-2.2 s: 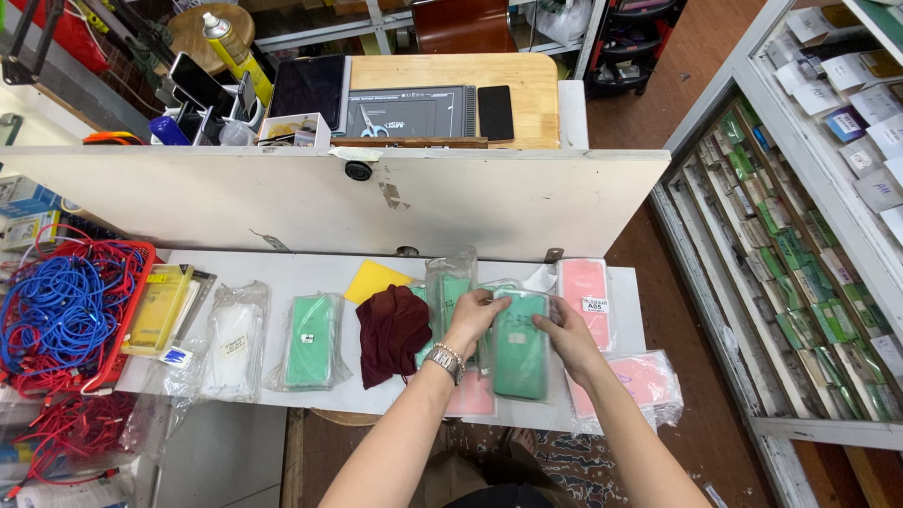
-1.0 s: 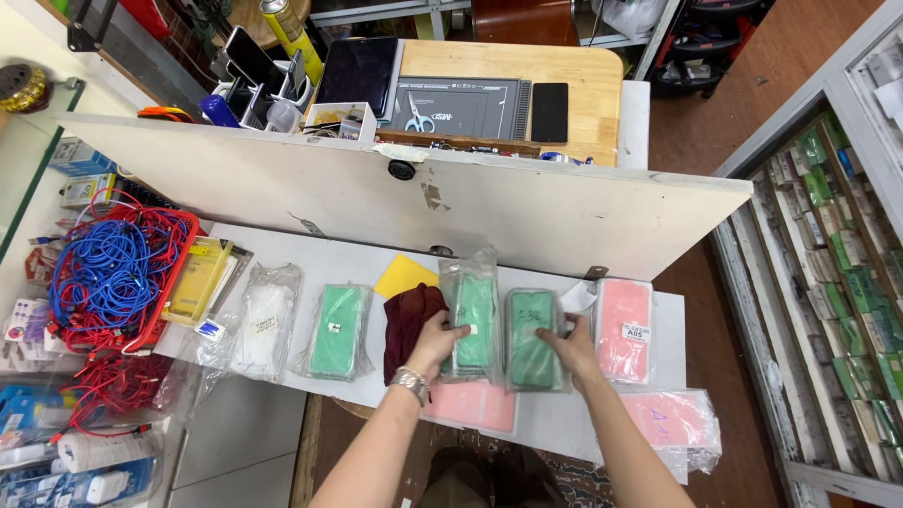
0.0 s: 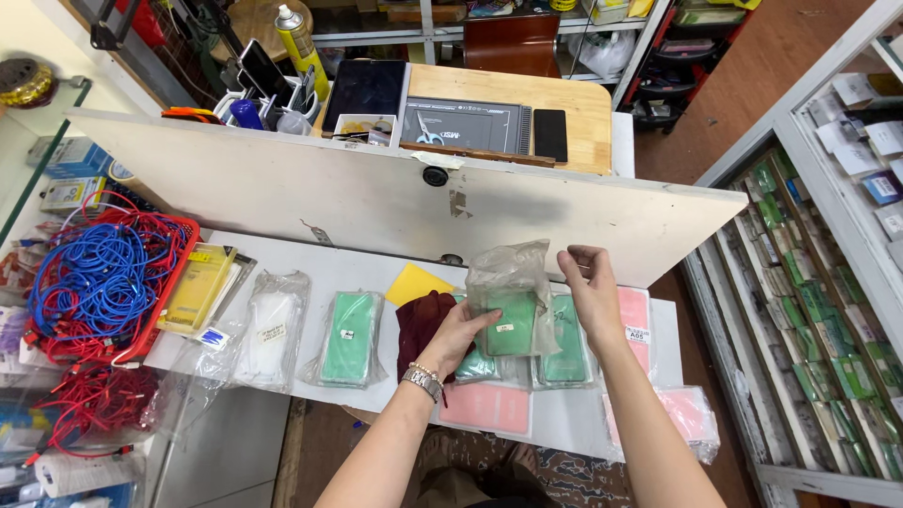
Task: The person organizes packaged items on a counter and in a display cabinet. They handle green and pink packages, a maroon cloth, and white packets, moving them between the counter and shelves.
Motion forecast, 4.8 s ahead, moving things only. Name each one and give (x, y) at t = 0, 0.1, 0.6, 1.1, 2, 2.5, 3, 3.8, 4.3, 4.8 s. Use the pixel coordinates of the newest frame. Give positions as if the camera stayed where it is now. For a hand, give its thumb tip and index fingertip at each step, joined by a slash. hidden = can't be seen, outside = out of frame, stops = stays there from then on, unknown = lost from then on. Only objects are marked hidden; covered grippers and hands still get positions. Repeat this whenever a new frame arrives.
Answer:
green cases in clear bag with handwriting: (564, 346) (564, 346) (564, 346) (564, 346) (564, 346) (564, 346) (564, 346) (558, 329) (554, 337) (479, 317)
green cases in loose bag marked P7: (511, 316) (515, 316) (516, 317) (529, 302) (544, 318) (547, 333) (519, 330) (479, 337) (474, 327) hidden
maroon cloth: (422, 325) (422, 325) (422, 325) (422, 325) (422, 325) (422, 325) (411, 327) (413, 347) stops
left hand: (501, 312)/(500, 297) (503, 311)/(504, 297) (508, 318)/(508, 296) (506, 280)/(510, 273) (529, 288)/(520, 270) (525, 274)/(517, 271) (428, 333)/(425, 309) (491, 308)/(495, 299) (541, 324)/(533, 313) (466, 305)/(460, 300)
right hand: (561, 258)/(565, 252) (545, 269)/(553, 264) (536, 288)/(539, 286) (559, 277)/(572, 259) (590, 264)/(598, 243) (550, 291)/(543, 278) (527, 291)/(531, 286) (579, 318)/(601, 311) (564, 339)/(577, 333) (490, 316)/(514, 298)

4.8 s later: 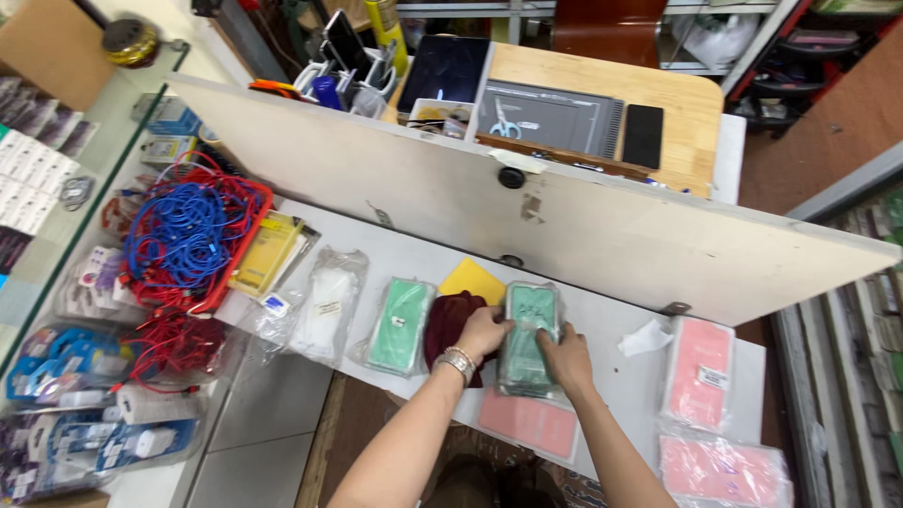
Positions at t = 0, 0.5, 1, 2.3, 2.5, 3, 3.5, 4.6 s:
green cases in bag with white sticker: (399, 325) (400, 324) (435, 311) (579, 329) stops
clear plastic bag marked A15: (722, 474) (722, 474) (722, 474) (722, 474) (722, 474) (697, 487) outside (799, 506)
bunch of salmon-pink flat packets: (720, 471) (720, 471) (720, 471) (720, 471) (720, 471) (694, 479) (867, 505) (781, 501)
left hand: (516, 320)/(510, 312) (398, 324)/(366, 315) (435, 310)/(428, 288) (564, 315)/(570, 326) (573, 313)/(549, 289) (696, 407)/(705, 391) (817, 472)/(818, 467) (751, 447)/(714, 411)
right hand: (540, 333)/(569, 318) (482, 301)/(491, 281) (460, 311)/(474, 290) (589, 345)/(590, 337) (604, 349)/(609, 342) (745, 492)/(758, 491) outside outside/(883, 455)

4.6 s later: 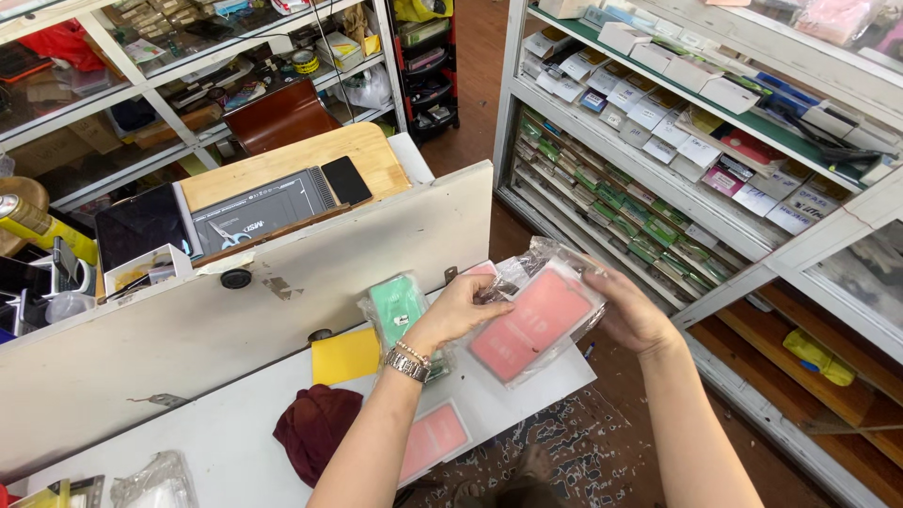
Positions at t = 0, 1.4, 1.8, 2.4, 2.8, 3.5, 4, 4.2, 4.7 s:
clear plastic bag marked A15: (538, 316) (664, 257) (692, 266) (656, 283) (613, 290) (567, 286) (562, 285) (535, 299) (450, 319)
bunch of salmon-pink flat packets: (532, 322) (690, 252) (732, 260) (691, 276) (643, 283) (600, 276) (597, 265) (582, 267) (613, 196)
left hand: (516, 307)/(492, 305) (651, 241)/(644, 235) (684, 249)/(674, 240) (664, 259)/(653, 255) (617, 269)/(608, 267) (575, 259)/(572, 260) (544, 264)/(547, 268) (528, 272)/(536, 271) (439, 320)/(421, 293)
right hand: (588, 274)/(568, 257) (720, 224)/(686, 221) (820, 174)/(763, 192) (737, 212)/(720, 225) (676, 233)/(655, 232) (624, 243)/(608, 226) (614, 225)/(608, 205) (596, 224)/(583, 218) (653, 185)/(646, 184)

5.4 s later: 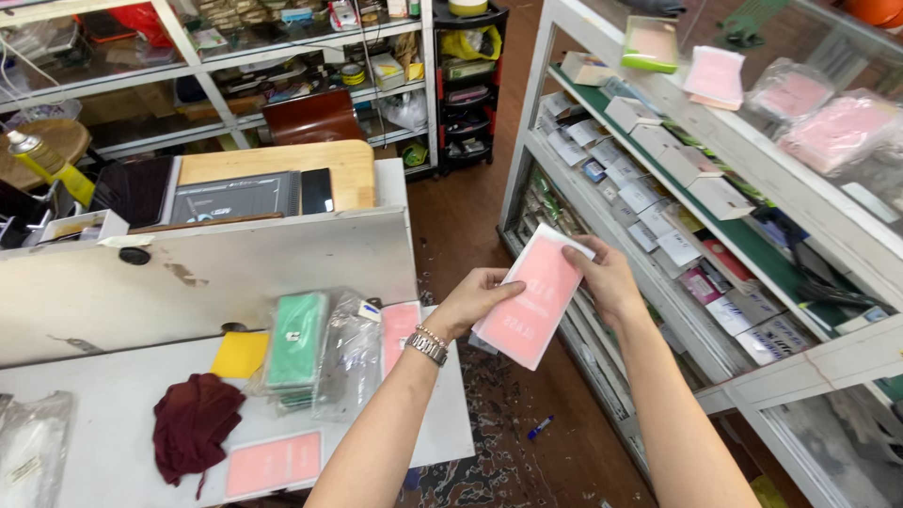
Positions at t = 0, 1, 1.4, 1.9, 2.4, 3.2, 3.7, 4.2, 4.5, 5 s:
bunch of salmon-pink flat packets: (533, 298) (624, 180) (641, 162) (791, 117) (791, 110) (778, 142) (786, 158) (762, 167) (754, 162) (721, 159)
stack of light pink flat packets: (715, 75) (715, 75) (715, 75) (698, 78) (727, 82) (726, 57) stops
left hand: (522, 282)/(528, 284) (579, 175)/(579, 168) (626, 152)/(633, 145) (672, 93)/(653, 100) (700, 127)/(691, 118) (712, 140)/(719, 151) (742, 168)/(740, 154) (730, 175)/(725, 164) (720, 180)/(718, 169) (708, 181)/(707, 172)
right hand: (569, 249)/(565, 242) (663, 194)/(659, 181) (650, 160)/(643, 158) (794, 121)/(813, 113) (795, 119)/(808, 109) (814, 159)/(834, 147) (839, 182)/(864, 170) (802, 194)/(817, 182) (809, 179)/(829, 168) (754, 181)/(791, 156)

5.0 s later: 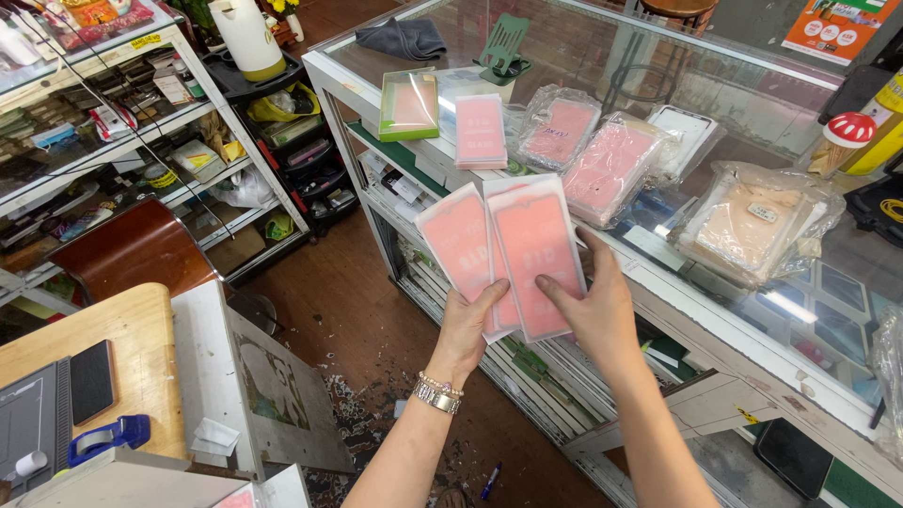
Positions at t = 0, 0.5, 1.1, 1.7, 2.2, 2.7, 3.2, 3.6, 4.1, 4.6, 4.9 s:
bunch of salmon-pink flat packets: (508, 257) (517, 273) (537, 271) (494, 177) (585, 140) (617, 168) (519, 109) (497, 129) stops
stack of light pink flat packets: (480, 130) (480, 130) (484, 138) (459, 189) hidden hidden hidden hidden hidden hidden hidden
left hand: (503, 285)/(504, 267) (502, 286)/(509, 273) (463, 151)/(466, 165) (460, 208)/(466, 208) (567, 152)/(564, 147) (594, 180)/(568, 164) (501, 136)/(489, 128) (484, 141)/(455, 112) (750, 270)/(756, 257) (865, 332)/(839, 299) (825, 271)/(803, 236)
right hand: (545, 281)/(575, 238) (548, 287)/(547, 270) (540, 278)/(541, 260) (499, 182)/(520, 157) (590, 167)/(632, 139) (596, 198)/(644, 185) (520, 143)/(554, 114) (507, 161)/(533, 137) (811, 255)/(841, 232) outside outside

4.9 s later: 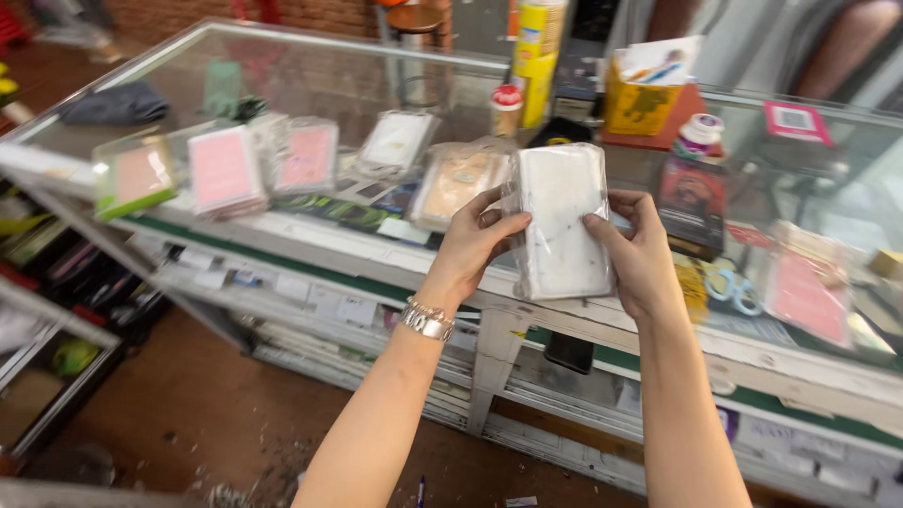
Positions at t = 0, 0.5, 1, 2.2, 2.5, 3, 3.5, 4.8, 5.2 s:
white packets in clear bag: (564, 222) (269, 425) outside outside outside outside outside hidden hidden
left hand: (522, 222)/(512, 196) (266, 385)/(303, 363) outside unknown
right hand: (591, 216)/(603, 195) (318, 374)/(328, 317) outside outside outside outside outside outside unknown

